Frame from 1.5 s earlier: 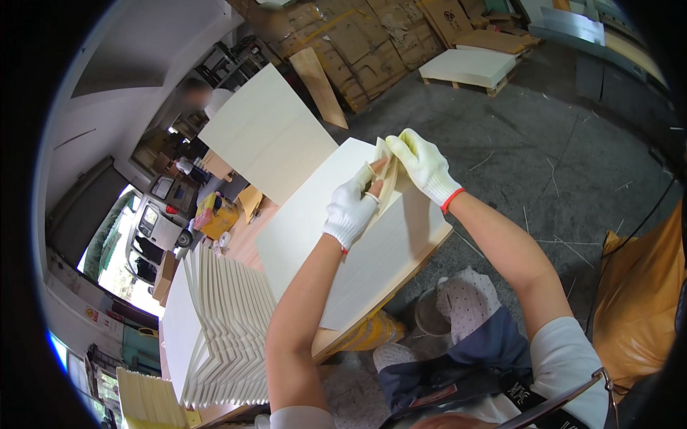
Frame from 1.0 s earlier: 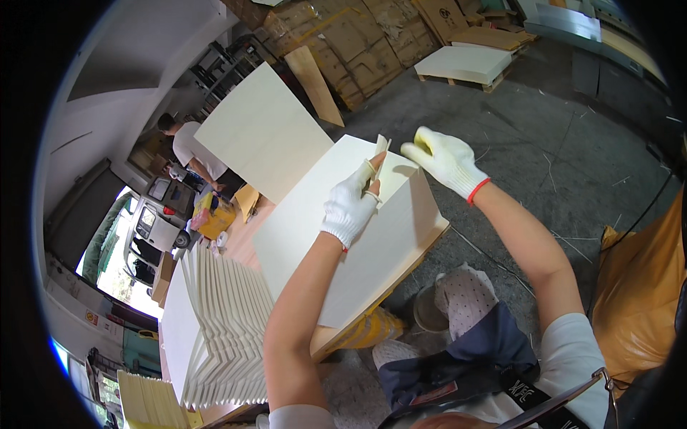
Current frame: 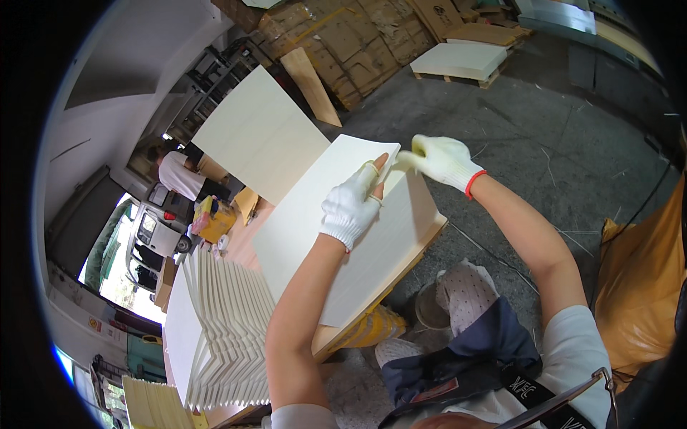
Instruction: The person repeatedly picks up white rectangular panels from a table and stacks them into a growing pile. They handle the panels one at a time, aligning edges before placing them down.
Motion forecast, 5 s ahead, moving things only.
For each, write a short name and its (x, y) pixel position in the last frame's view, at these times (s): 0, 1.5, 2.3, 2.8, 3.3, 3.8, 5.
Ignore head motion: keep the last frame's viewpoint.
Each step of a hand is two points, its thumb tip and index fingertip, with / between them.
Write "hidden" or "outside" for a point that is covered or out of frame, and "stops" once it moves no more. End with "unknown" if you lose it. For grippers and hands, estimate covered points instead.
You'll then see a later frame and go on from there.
right hand: (400, 156)/(420, 157) (388, 141)/(398, 150) (388, 138)/(399, 152) (405, 146)/(417, 148) (398, 149)/(405, 152) (409, 134)/(414, 143) (391, 142)/(399, 155)

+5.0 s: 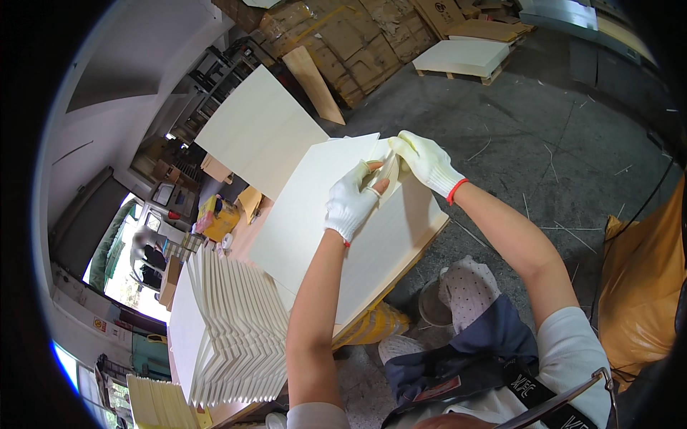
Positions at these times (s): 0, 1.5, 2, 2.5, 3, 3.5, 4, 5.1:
bunch of white paper sheets: (313, 205) (315, 205) (315, 204) (314, 204) (311, 210) (342, 232) (222, 296) (182, 317)
left hand: (383, 184)/(377, 167) (375, 178)/(384, 163) (384, 182)/(386, 167) (390, 184)/(388, 167) (377, 184)/(364, 155) (300, 316)/(325, 291) (272, 381)/(253, 367) (204, 402)/(199, 382)
right hand: (391, 139)/(400, 152) (402, 159)/(419, 154) (394, 144)/(404, 156) (397, 145)/(405, 154) (372, 159)/(365, 166) (411, 205)/(404, 208) (293, 214)/(284, 218) (283, 323)/(292, 324)

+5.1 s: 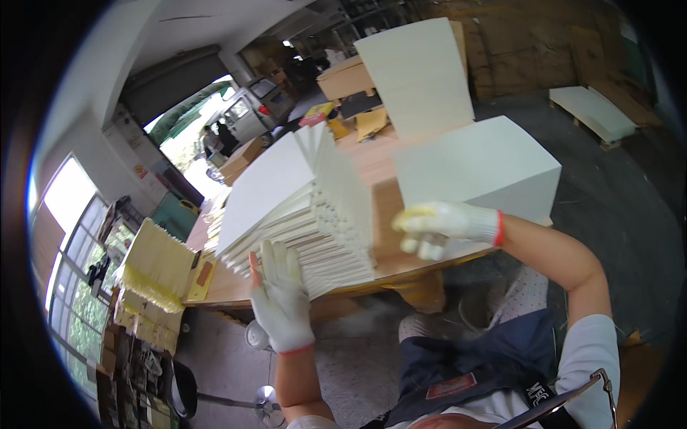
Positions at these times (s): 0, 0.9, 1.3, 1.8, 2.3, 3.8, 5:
bunch of white paper sheets: (474, 163) (467, 155) stops
left hand: (251, 267)/(253, 246) (516, 165)/(516, 158) (520, 161)/(522, 151) (520, 162)/(521, 147) (525, 168)/(525, 154) stops
right hand: (405, 225)/(402, 233) (542, 156)/(553, 155) (543, 130)/(544, 149) (549, 133)/(545, 148) (547, 134)/(544, 146) (545, 136)/(544, 146) (549, 138)/(544, 155)

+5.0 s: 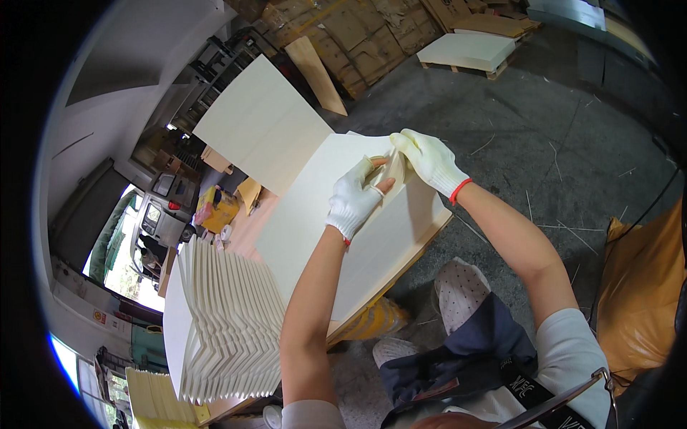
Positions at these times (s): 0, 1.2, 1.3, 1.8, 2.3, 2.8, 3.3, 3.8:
right hand: (394, 136)/(404, 152) (396, 139)/(403, 147) (396, 139)/(403, 147) (396, 140)/(404, 148) (414, 135)/(425, 144) (403, 162)/(415, 157) (398, 140)/(405, 152) (398, 143)/(404, 149)

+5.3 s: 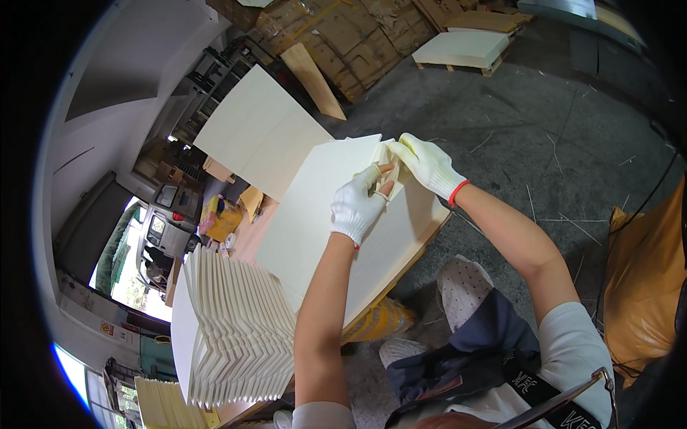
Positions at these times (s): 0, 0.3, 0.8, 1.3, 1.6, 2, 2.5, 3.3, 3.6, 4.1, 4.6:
bunch of white paper sheets: (317, 207) (317, 205) (326, 218) (317, 294) (146, 309) (174, 330) (179, 321) stops
bunch of white paper sheets: hidden hidden hidden hidden (320, 225) (320, 225) (320, 225) (319, 212) stops
left hand: (389, 185)/(387, 167) (380, 185)/(372, 152) (331, 297)/(345, 278) (315, 357)/(309, 341) (177, 372)/(172, 359) (178, 347)/(183, 341) (249, 383)/(228, 360) (375, 190)/(375, 179) (378, 189)/(377, 172) (381, 186)/(362, 157) (381, 189)/(377, 173)
right hand: (392, 147)/(400, 151) (393, 136)/(394, 137) (364, 206)/(358, 204) (411, 238)/(392, 230) (190, 326)/(199, 322) (182, 313)/(194, 318) (318, 310)/(320, 309) (374, 158)/(394, 157) (381, 140)/(394, 157) stops

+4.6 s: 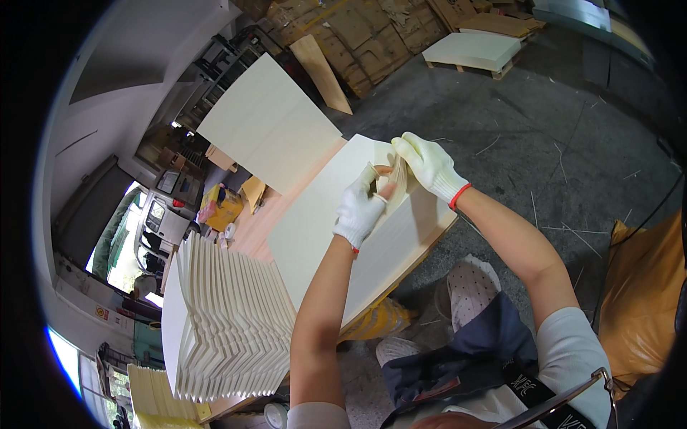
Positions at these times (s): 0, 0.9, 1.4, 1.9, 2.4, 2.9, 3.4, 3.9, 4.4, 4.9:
left hand: (389, 188)/(386, 171) (393, 187)/(389, 170) (391, 188)/(389, 173) (394, 190)/(399, 160) (389, 180)/(387, 158) (394, 186)/(391, 167) (399, 188)/(395, 173) (402, 191)/(396, 175) (388, 182)/(395, 167) (396, 188)/(398, 174)
right hand: (395, 140)/(405, 154) (394, 142)/(406, 154) (394, 143)/(405, 153) (412, 148)/(426, 151) (400, 159)/(411, 157) (402, 147)/(412, 158) (404, 149)/(411, 156) (404, 150)/(410, 155) (415, 163)/(430, 163) (407, 151)/(413, 157)

